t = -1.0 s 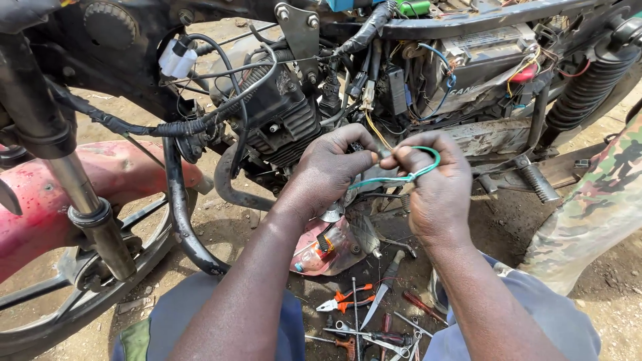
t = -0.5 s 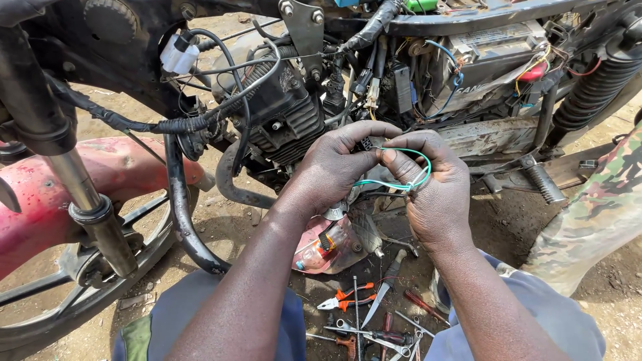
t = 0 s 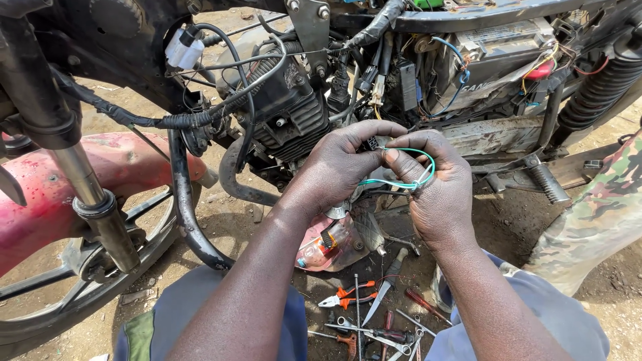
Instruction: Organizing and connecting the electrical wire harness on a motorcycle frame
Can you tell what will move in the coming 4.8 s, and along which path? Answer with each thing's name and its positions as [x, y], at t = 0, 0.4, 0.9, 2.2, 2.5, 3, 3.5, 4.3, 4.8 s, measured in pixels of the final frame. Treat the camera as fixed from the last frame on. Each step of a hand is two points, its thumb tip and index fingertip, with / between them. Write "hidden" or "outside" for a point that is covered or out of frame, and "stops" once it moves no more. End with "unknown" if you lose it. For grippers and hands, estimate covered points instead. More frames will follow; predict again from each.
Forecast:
bulb socket with green wires: [393, 183] [395, 184] [394, 186] [393, 187] [393, 190] [391, 181] [329, 134] [326, 131] [324, 146]
left hand: [395, 155]/[409, 135] [398, 155]/[411, 133] [397, 151]/[410, 129] [396, 159]/[411, 129] [388, 161]/[408, 129] [376, 147]/[394, 133] [311, 110]/[330, 95] [312, 111]/[328, 105] [325, 116]/[332, 119]
right hand: [388, 149]/[395, 146] [387, 153]/[394, 149] [388, 153]/[393, 149] [388, 152]/[391, 149] [387, 150]/[389, 146] [385, 150]/[388, 143] [348, 153]/[346, 145] [344, 148]/[342, 137] [336, 152]/[333, 152]

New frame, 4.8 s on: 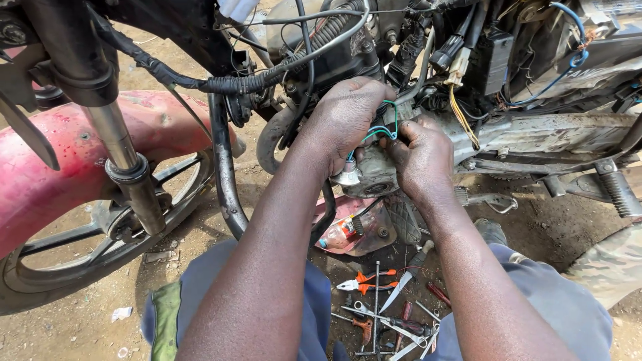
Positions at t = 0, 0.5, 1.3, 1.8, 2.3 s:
bulb socket with green wires: [378, 129] [380, 129] [445, 154] [637, 178] [594, 179]
left hand: [392, 94]/[397, 99] [397, 92]/[400, 102] [443, 126]/[447, 130] [410, 146]/[408, 154] [424, 75]/[453, 38]
right hand: [387, 137]/[384, 136] [383, 139]/[384, 135] [470, 118]/[454, 108] outside [637, 118]/[583, 140]

